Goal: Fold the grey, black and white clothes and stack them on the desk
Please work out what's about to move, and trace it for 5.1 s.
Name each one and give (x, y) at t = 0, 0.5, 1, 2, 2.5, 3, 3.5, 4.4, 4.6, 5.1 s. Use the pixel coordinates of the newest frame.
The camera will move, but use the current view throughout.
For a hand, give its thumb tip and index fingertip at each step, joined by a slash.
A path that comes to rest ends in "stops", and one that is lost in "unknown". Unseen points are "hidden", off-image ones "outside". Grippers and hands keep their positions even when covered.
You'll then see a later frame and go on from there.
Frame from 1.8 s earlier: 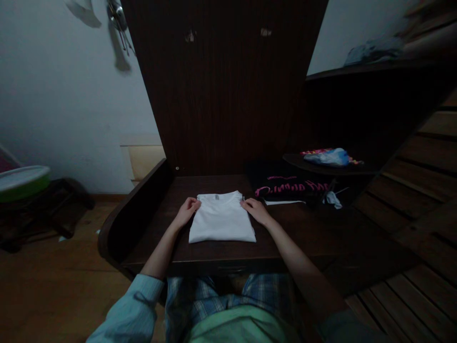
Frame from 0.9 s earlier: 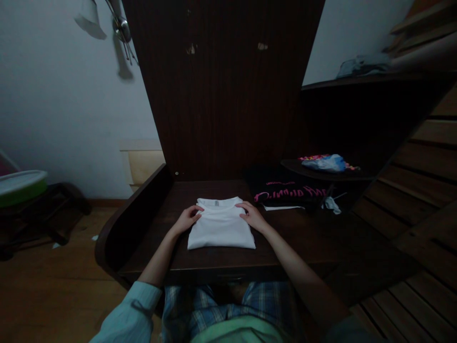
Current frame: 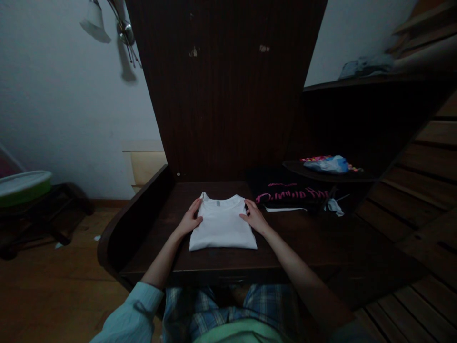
left hand: (202, 219)/(202, 200) (205, 196)/(203, 193) (208, 199)/(205, 194) (203, 199)/(202, 202) (200, 201)/(201, 203) (199, 200)/(201, 203) (204, 203)/(204, 206) (199, 201)/(197, 202) stops
right hand: (241, 215)/(240, 201) (240, 217)/(233, 211) (221, 203)/(221, 197) (226, 196)/(225, 191) (242, 197)/(238, 197) (240, 198)/(238, 199) (240, 199)/(237, 200) (231, 195)/(229, 194) (215, 210)/(215, 208) (218, 212)/(217, 212)

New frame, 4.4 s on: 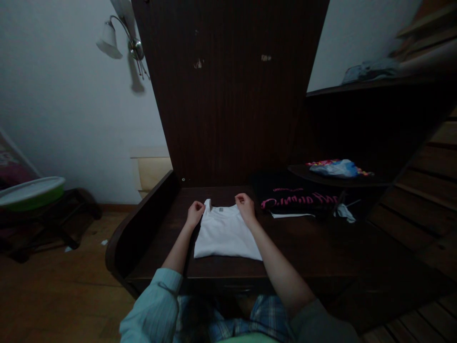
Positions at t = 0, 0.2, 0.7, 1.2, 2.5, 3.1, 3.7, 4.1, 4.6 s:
white T-shirt: (226, 232) (225, 232) (225, 232) (226, 230) (229, 229) (220, 211) stops
left hand: (204, 206)/(203, 207) (204, 206)/(203, 206) (204, 206)/(203, 206) (207, 206)/(204, 202) (223, 217)/(219, 207) (210, 210)/(209, 217) (207, 235)/(201, 238) (203, 233)/(201, 236) (197, 230)/(197, 228)
right hand: (236, 200)/(234, 199) (221, 215)/(221, 213) (223, 218)/(223, 218) (243, 205)/(245, 204) (240, 207)/(243, 201) (250, 213)/(248, 215) (247, 221)/(249, 221) (247, 216)/(250, 216) (249, 217)/(251, 214)

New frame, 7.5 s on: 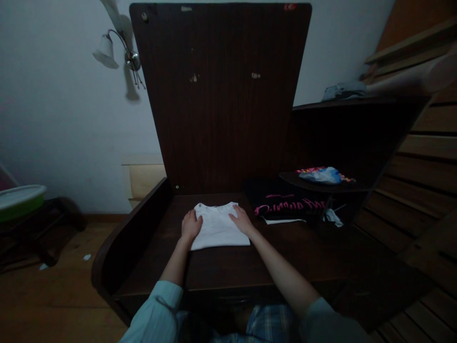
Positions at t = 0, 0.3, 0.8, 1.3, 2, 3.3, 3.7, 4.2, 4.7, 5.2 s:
white T-shirt: (218, 226) (218, 226) (216, 223) (273, 176) (278, 189) stops
left hand: (200, 216)/(195, 211) (202, 218)/(196, 226) (200, 216)/(198, 205) (252, 179)/(255, 170) (232, 192)/(229, 184) (220, 226)/(215, 216) unknown
right hand: (231, 215)/(233, 207) (234, 219)/(241, 219) (229, 214)/(229, 204) (288, 169)/(282, 166) (281, 172)/(278, 163) (230, 231)/(230, 218) stops

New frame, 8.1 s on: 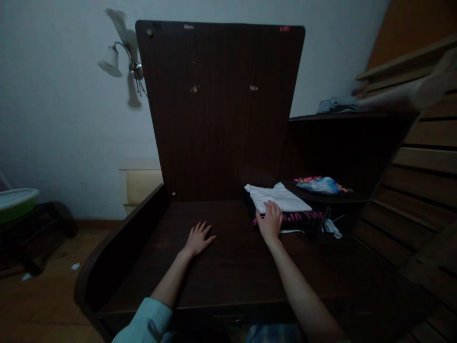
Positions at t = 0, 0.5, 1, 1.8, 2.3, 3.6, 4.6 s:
white T-shirt: (276, 198) (275, 199) (221, 231) (221, 234) (221, 239) (221, 235) (228, 235)
right hand: (258, 209)/(261, 201) (270, 209)/(266, 201) (221, 249)/(212, 243) (228, 227)/(222, 238) (225, 229)/(221, 234) (253, 223)/(253, 218) (284, 211)/(284, 213)

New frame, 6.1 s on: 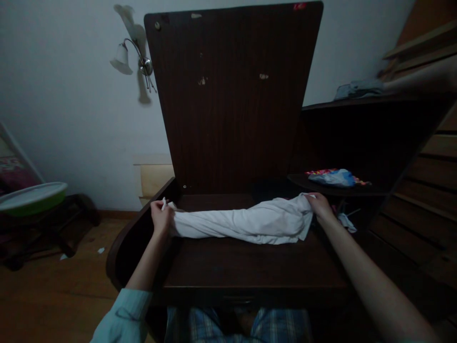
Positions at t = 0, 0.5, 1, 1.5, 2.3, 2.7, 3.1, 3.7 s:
white T-shirt: (241, 223) (236, 228) (232, 227) (231, 230) (218, 210) (198, 194) (193, 199) (193, 199)
left hand: (167, 207)/(163, 203) (195, 235)/(196, 231) (184, 204)/(184, 199) (194, 234)/(198, 231) (217, 211)/(214, 195) (189, 193)/(189, 185) (201, 217)/(207, 214) (206, 213)/(209, 210)

